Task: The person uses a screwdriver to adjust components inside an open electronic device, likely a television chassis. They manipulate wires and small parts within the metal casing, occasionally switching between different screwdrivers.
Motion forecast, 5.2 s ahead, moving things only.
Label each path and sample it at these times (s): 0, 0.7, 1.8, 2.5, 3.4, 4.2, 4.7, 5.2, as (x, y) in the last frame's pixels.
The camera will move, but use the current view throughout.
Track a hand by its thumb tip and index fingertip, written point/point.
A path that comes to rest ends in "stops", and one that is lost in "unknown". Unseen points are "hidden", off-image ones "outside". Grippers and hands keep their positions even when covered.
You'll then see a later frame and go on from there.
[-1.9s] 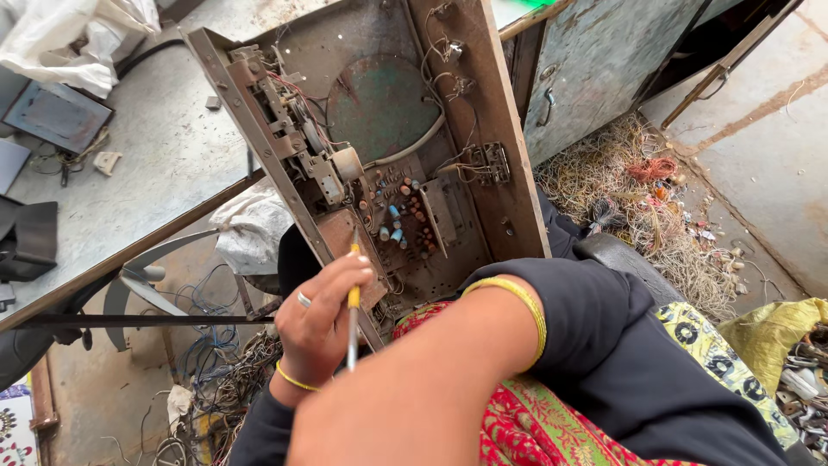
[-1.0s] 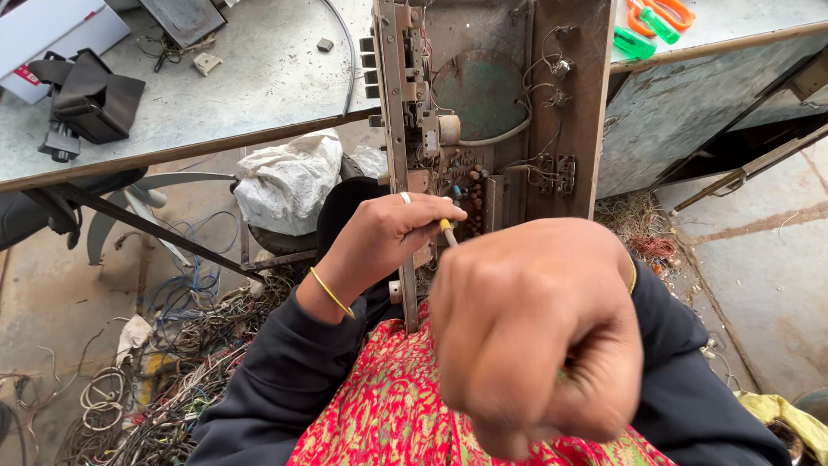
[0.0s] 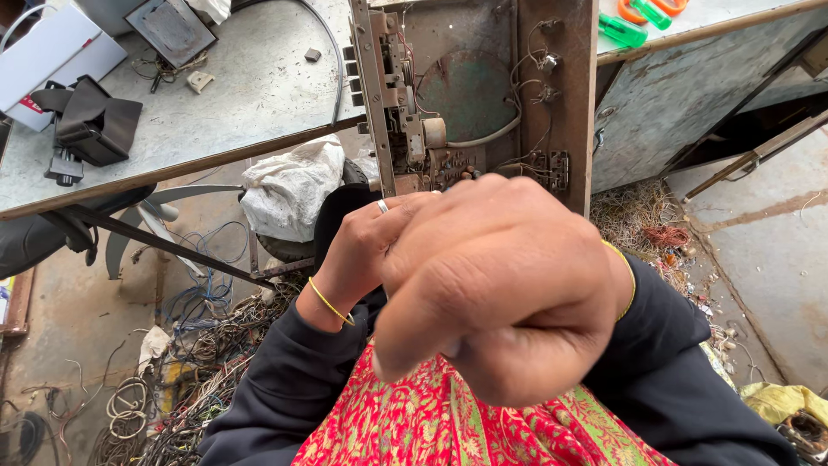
long green-handled screwdriver: hidden hidden (433, 232) (435, 271) (461, 292) (376, 280) (409, 258) (412, 254)
left hand: (429, 239)/(433, 198) (438, 243)/(444, 215) (432, 226)/(434, 204) (436, 248)/(425, 231) (439, 279)/(448, 237) (380, 276)/(400, 236) (395, 262)/(404, 225) (403, 262)/(406, 223)
right hand: (449, 320)/(409, 360) (420, 309)/(378, 360) (435, 363)/(384, 370) (387, 356)/(371, 339) (449, 391)/(404, 363) (440, 199)/(422, 162) (438, 185)/(435, 169) (433, 173)/(434, 158)

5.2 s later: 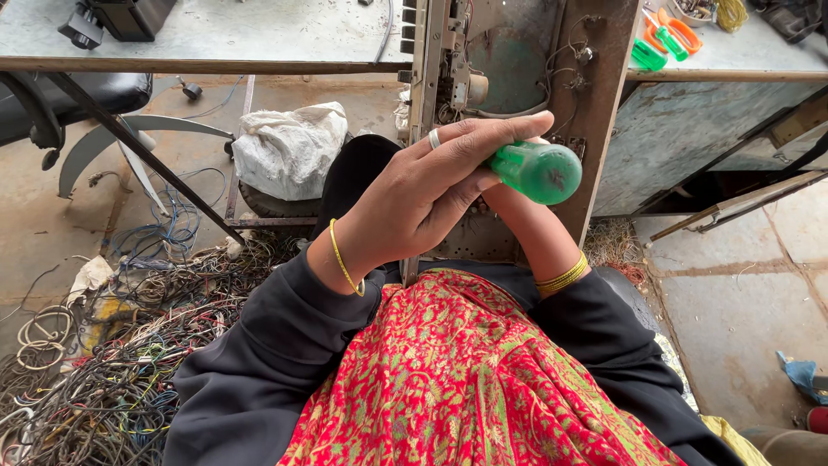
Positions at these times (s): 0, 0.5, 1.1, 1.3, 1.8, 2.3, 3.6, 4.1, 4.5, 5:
long green-handled screwdriver: (511, 163) (546, 162) (551, 190) (552, 199) (556, 224) (517, 189) hidden (516, 178) (513, 189) (503, 194)
left hand: (492, 176)/(525, 126) (517, 179)/(557, 125) (446, 194)/(446, 184) (461, 221)/(469, 180) (512, 213)/(521, 160) (479, 184)/(478, 159) (514, 211)/(533, 175) (514, 191)/(532, 143) (520, 204)/(539, 158) (509, 211)/(522, 174)
right hand: (461, 152)/(465, 138) (460, 144)/(457, 126) (511, 274)/(495, 176) (487, 236)/(490, 210) (504, 239)/(505, 223) (465, 193)/(463, 179) (602, 254)/(551, 231) (612, 174)/(567, 168) (590, 193)/(557, 180) (579, 187)/(544, 176)

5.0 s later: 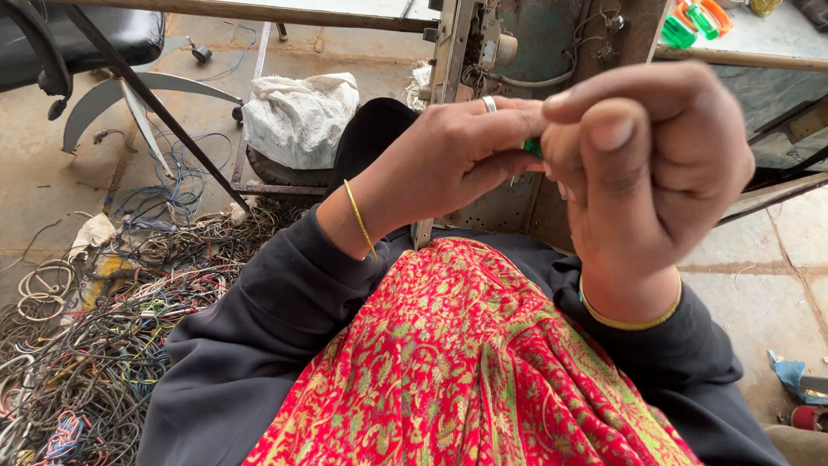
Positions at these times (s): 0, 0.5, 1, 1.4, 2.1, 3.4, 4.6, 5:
left hand: (534, 172)/(551, 131) (531, 161)/(552, 122) (528, 142)/(528, 86) (532, 157)/(544, 121) (503, 149)/(504, 130) (535, 179)/(545, 126) (544, 142)/(519, 114) (527, 146)/(535, 109)
right hand: (630, 120)/(584, 120) (585, 169)/(567, 163) (542, 92)/(538, 95) (584, 134)/(565, 135) (539, 95)/(511, 86) (565, 198)/(554, 179) (560, 186)/(524, 156) (540, 124)/(534, 116)

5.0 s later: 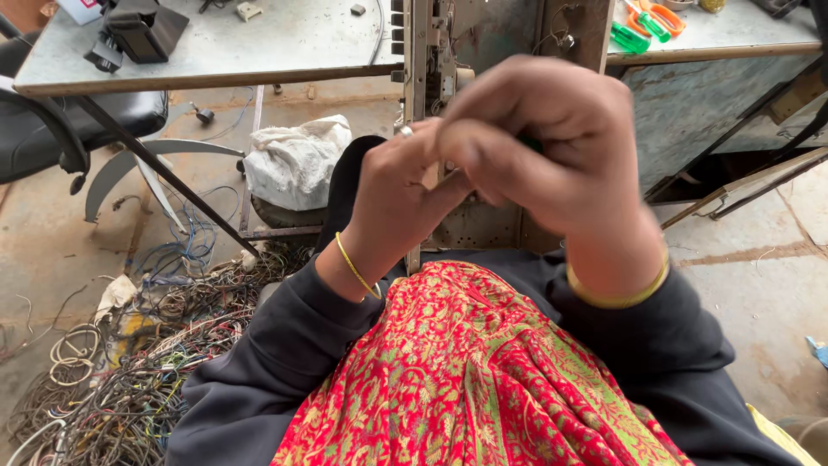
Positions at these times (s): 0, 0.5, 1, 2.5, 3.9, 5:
long green-handled screwdriver: hidden (513, 208) (514, 196) (500, 168) (507, 156) (475, 259)
left hand: (478, 172)/(478, 139) (478, 213)/(483, 168) (481, 221)/(491, 153) (471, 170)/(464, 136) (466, 166)/(451, 131) (460, 222)/(468, 189)
right hand: (464, 160)/(461, 152) (455, 262)/(449, 242) (457, 249)/(460, 233) (441, 184)/(426, 145) (452, 142)/(442, 115) (429, 292)/(418, 266)

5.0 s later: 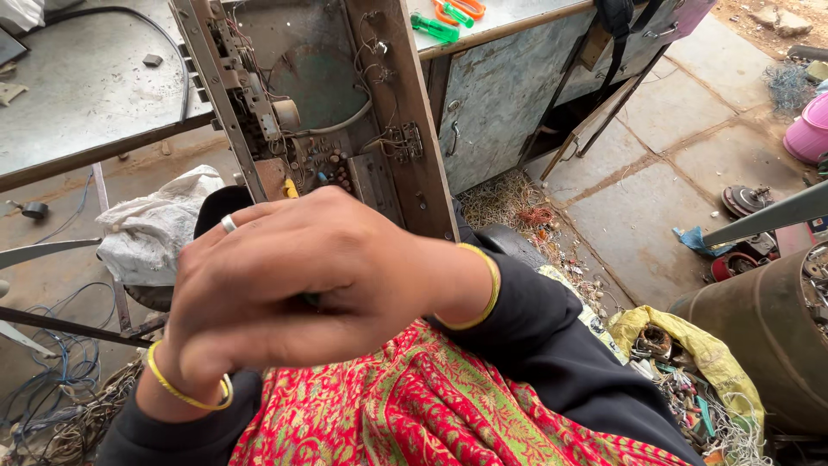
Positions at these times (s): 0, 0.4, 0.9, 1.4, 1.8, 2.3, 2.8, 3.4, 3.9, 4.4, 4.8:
long green-handled screwdriver: (308, 295) (300, 194) (300, 198) (295, 192) (295, 190) (304, 202) (321, 301) (301, 205) (290, 197) (280, 270) (277, 232)
left hand: (305, 255)/(305, 220) (322, 276)/(324, 245) (310, 253)/(287, 231) (304, 243)/(287, 231) (318, 280)/(334, 227) (314, 242)/(311, 220) (321, 274)/(315, 239) (333, 289)/(339, 241) (331, 288)/(330, 241) (304, 234)/(262, 212) (295, 238)/(290, 183)
right hand: (214, 364)/(196, 340) (226, 420)/(207, 368) (227, 371)/(203, 304) (231, 348)/(222, 295) (251, 400)/(228, 364) (224, 370)/(204, 313) (244, 342)/(229, 297) (270, 361)/(244, 308) (281, 393)/(238, 331) (239, 316)/(236, 262) (279, 258)/(256, 227)

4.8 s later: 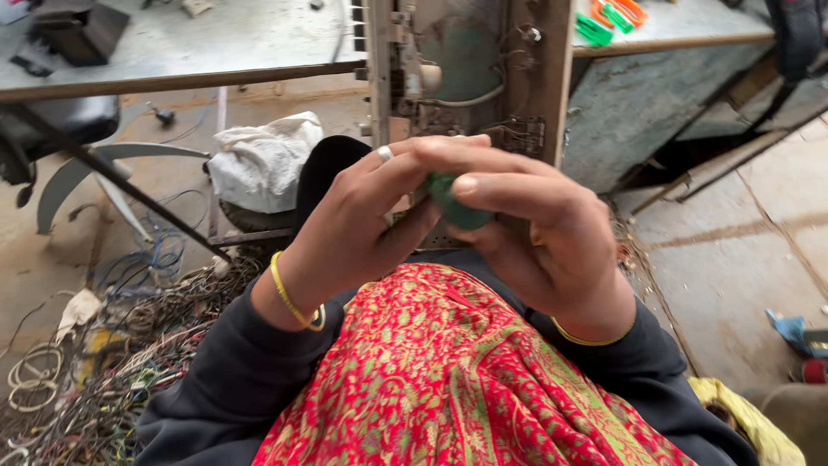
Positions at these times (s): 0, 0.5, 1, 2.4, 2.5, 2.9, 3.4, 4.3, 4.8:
long green-handled screwdriver: (448, 194) (446, 180) (432, 187) (455, 195) (460, 192) (474, 168) (461, 157) (462, 145) (437, 136)
left hand: (442, 205)/(460, 151) (449, 201)/(454, 151) (449, 201)/(447, 155) (456, 205)/(469, 166) (444, 190)/(457, 167) (447, 162)/(441, 149) (436, 161)/(443, 142) (428, 152)/(435, 129) (424, 148)/(405, 139)
right hand: (459, 218)/(462, 182) (466, 215)/(470, 185) (449, 235)/(453, 204) (472, 250)/(530, 227) (492, 252)/(548, 228) (476, 209)/(533, 184) (497, 183)/(497, 145) (432, 149)/(435, 118) (419, 163)/(429, 135)

